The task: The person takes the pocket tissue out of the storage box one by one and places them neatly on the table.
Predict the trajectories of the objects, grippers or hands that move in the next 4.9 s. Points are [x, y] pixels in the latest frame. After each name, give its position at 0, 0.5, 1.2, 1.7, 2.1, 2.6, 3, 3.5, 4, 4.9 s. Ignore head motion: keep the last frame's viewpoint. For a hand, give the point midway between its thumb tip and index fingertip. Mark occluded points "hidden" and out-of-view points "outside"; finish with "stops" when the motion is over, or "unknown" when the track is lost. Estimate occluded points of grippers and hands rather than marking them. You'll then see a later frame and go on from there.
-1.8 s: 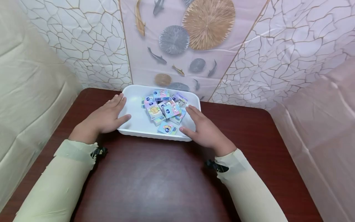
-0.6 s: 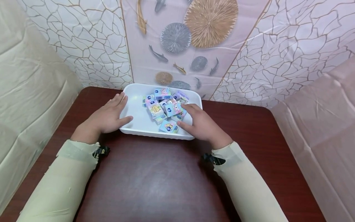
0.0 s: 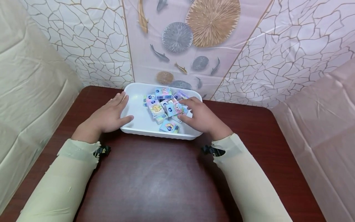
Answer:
blue and pink tissue pack: [174, 109] [174, 109] [172, 109] [172, 109] [172, 110] [172, 111] [174, 111] [179, 106] [188, 108] [205, 107]
right hand: [182, 109] [178, 107] [173, 106] [173, 106] [173, 108] [174, 109] [175, 108] [182, 101] [191, 102] [208, 101]

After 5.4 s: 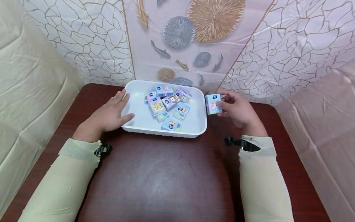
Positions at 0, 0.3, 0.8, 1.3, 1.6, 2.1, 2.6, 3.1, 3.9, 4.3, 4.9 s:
blue and pink tissue pack: [214, 104] [216, 104] [214, 104] [213, 109] [212, 111] [213, 112] stops
right hand: [219, 98] [221, 98] [219, 99] [217, 104] [217, 106] [217, 108] [217, 109] [218, 108] [220, 109] [214, 107] [205, 103]

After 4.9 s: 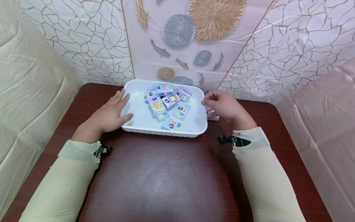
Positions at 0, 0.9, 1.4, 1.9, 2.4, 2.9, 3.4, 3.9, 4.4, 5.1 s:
right hand: [205, 102] [196, 101] [191, 102] [189, 106] [189, 109] [189, 111] [188, 110] [187, 109] stops

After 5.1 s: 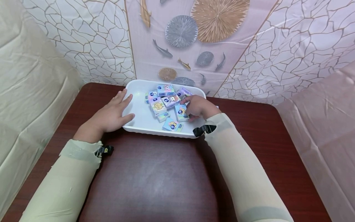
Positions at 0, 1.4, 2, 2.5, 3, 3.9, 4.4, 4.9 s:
light blue cartoon tissue pack: [182, 112] [190, 108] [201, 105] [214, 107] [222, 109] [228, 114] stops
right hand: [186, 110] [193, 105] [204, 102] [215, 103] [224, 106] [232, 110] stops

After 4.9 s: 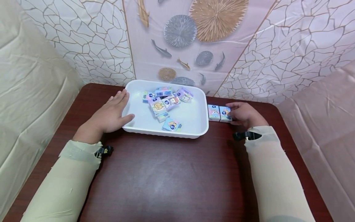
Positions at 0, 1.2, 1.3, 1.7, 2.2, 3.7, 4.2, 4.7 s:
right hand: [229, 110] [225, 102] [223, 101] [215, 99] [205, 98] [192, 96] [189, 94] [188, 93]

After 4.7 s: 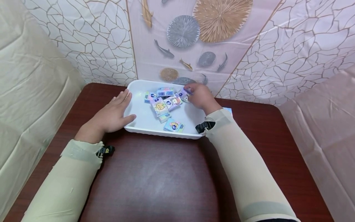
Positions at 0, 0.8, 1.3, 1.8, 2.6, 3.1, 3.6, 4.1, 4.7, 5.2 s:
purple cartoon tissue pack: [185, 95] [185, 94] [185, 94] [184, 94] [186, 91] [195, 98] [204, 103] [216, 107] [230, 109] [238, 111]
right hand: [190, 94] [189, 93] [189, 93] [190, 90] [193, 86] [202, 93] [211, 98] [223, 101] [237, 105] [246, 107]

